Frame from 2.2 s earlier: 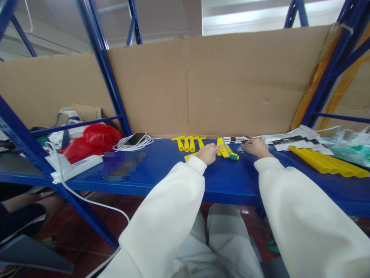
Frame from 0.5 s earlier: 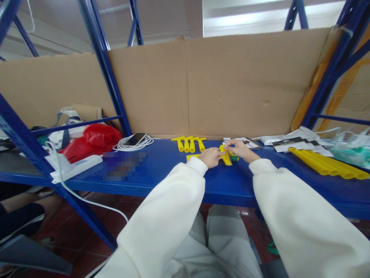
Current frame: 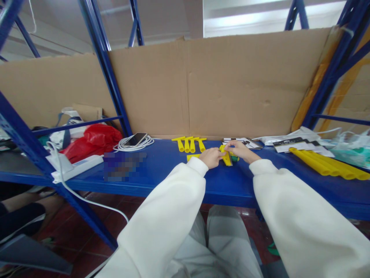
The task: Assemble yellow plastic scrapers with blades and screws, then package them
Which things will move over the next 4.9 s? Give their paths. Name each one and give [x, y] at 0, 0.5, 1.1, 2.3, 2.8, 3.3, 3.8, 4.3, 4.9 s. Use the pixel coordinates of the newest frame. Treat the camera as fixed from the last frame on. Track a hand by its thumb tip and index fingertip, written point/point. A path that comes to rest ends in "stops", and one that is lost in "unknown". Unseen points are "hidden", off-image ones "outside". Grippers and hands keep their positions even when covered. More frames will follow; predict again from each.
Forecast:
yellow plastic scraper: [212, 156] [212, 155] [215, 149] [206, 139] [207, 153] [208, 156] [209, 157] [209, 157] [207, 154]
left hand: [221, 157]/[226, 155] [220, 155]/[226, 152] [217, 151]/[220, 142] [212, 139]/[213, 142] [215, 145]/[212, 144] [216, 150]/[215, 149] [219, 150]/[217, 150] [220, 150]/[218, 151] [216, 146]/[214, 147]
right hand: [225, 149]/[225, 150] [226, 144]/[227, 141] [218, 149]/[223, 149] [245, 152]/[242, 154] [249, 153]/[246, 154] [247, 152]/[243, 154] [221, 146]/[223, 148] [221, 146]/[223, 148] [220, 144]/[221, 143]

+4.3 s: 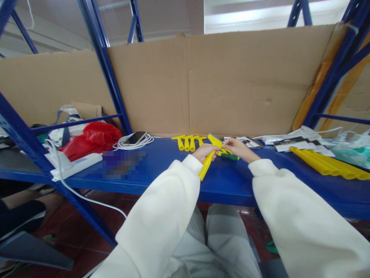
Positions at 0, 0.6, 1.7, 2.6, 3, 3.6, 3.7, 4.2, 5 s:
green and yellow screwdriver: [227, 155] [226, 155] [227, 141] [233, 134] [233, 134] [233, 133] [233, 133] [233, 134] [232, 137]
right hand: [221, 145]/[223, 147] [220, 143]/[221, 141] [228, 139]/[231, 139] [237, 128]/[241, 130] [238, 127]/[241, 130] [239, 127]/[242, 129] [238, 127]/[242, 129] [238, 127]/[242, 129] [239, 127]/[239, 127]

